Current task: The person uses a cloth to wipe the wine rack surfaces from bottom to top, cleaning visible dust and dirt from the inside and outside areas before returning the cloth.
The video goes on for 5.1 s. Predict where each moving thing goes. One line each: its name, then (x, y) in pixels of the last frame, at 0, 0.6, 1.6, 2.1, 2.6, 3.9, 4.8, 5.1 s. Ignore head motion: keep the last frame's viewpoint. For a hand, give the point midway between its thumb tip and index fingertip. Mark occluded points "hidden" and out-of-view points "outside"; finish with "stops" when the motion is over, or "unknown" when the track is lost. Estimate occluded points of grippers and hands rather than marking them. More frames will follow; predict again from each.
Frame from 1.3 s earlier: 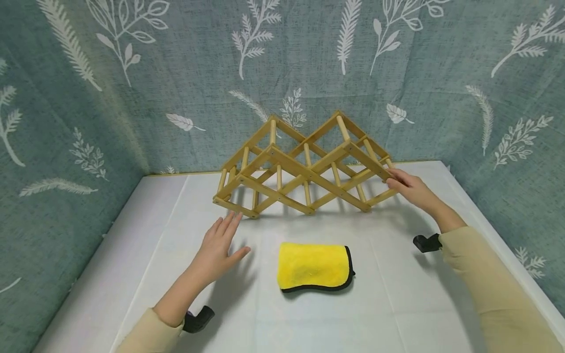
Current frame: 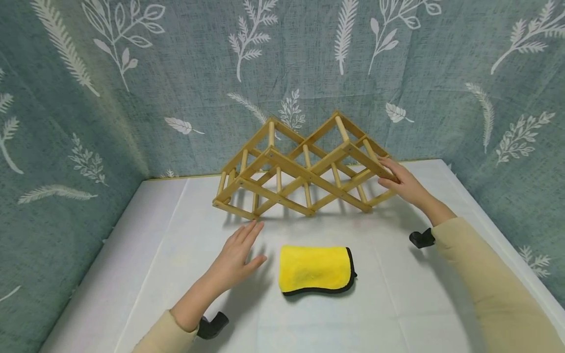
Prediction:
yellow cloth with black trim: (316, 270) (316, 270) (316, 270) (290, 261) (246, 247) (216, 218) (227, 230) (241, 237)
left hand: (257, 240) (256, 242) (296, 264) (270, 257) (232, 244) (203, 217) (217, 223) (232, 231)
right hand: (369, 169) (383, 184) (381, 181) (382, 179) (381, 184) stops

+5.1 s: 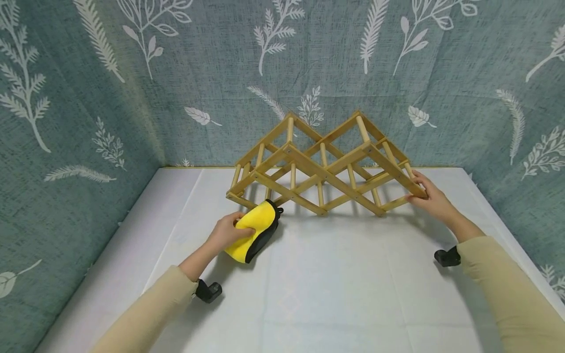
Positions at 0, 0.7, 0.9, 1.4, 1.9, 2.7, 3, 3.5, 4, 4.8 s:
yellow cloth with black trim: (253, 231) (229, 221) (226, 222) (202, 209) (251, 212) (311, 231) (310, 229) (293, 219) (265, 206) (202, 170)
left hand: (245, 225) (221, 212) (218, 212) (193, 202) (241, 205) (298, 222) (293, 224) (277, 215) (248, 203) (193, 177)

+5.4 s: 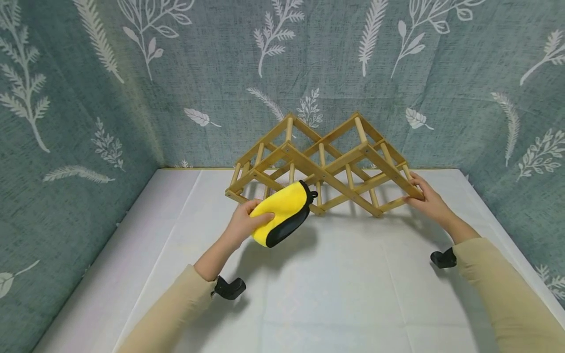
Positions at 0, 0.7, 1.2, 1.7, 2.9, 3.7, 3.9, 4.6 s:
yellow cloth with black trim: (282, 214) (307, 227) (293, 220) (267, 206) (288, 208) (366, 231) (366, 233) (363, 220)
left hand: (265, 211) (291, 222) (276, 215) (250, 202) (269, 207) (345, 225) (346, 229) (342, 221)

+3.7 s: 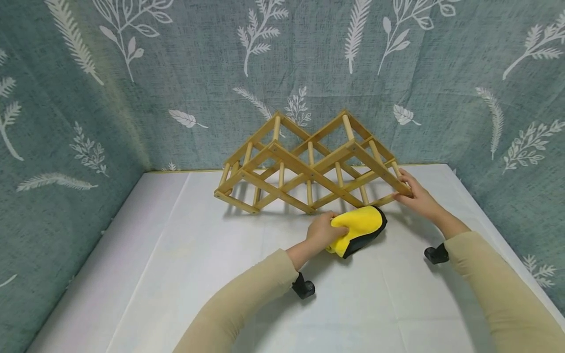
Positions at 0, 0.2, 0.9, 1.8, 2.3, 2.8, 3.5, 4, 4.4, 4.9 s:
yellow cloth with black trim: (357, 229) (357, 231) (353, 219) (315, 199) (281, 178) (245, 156) (318, 209) (346, 226) (340, 221) (314, 200)
left hand: (336, 224) (337, 228) (333, 220) (295, 196) (260, 175) (224, 157) (296, 207) (325, 222) (318, 216) (292, 198)

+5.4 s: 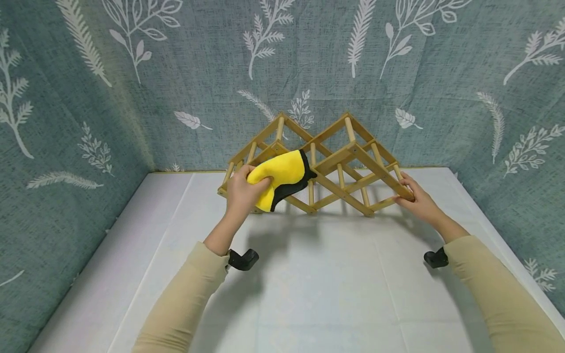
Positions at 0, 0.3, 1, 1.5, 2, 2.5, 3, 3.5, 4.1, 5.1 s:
yellow cloth with black trim: (281, 178) (260, 166) (351, 190) (377, 185) (342, 156) (346, 165) (349, 188) (313, 158) (217, 162) (238, 182)
left hand: (259, 176) (240, 167) (324, 190) (351, 183) (316, 156) (320, 168) (325, 184) (290, 160) (200, 166) (235, 184)

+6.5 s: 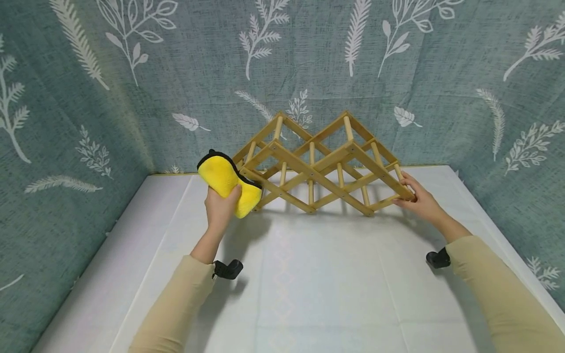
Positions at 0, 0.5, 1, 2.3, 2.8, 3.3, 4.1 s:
yellow cloth with black trim: (229, 182) (235, 179) (239, 173) (260, 160) (248, 168) (249, 169) (243, 176)
left hand: (225, 184) (232, 181) (233, 175) (253, 160) (233, 160) (236, 160) (228, 173)

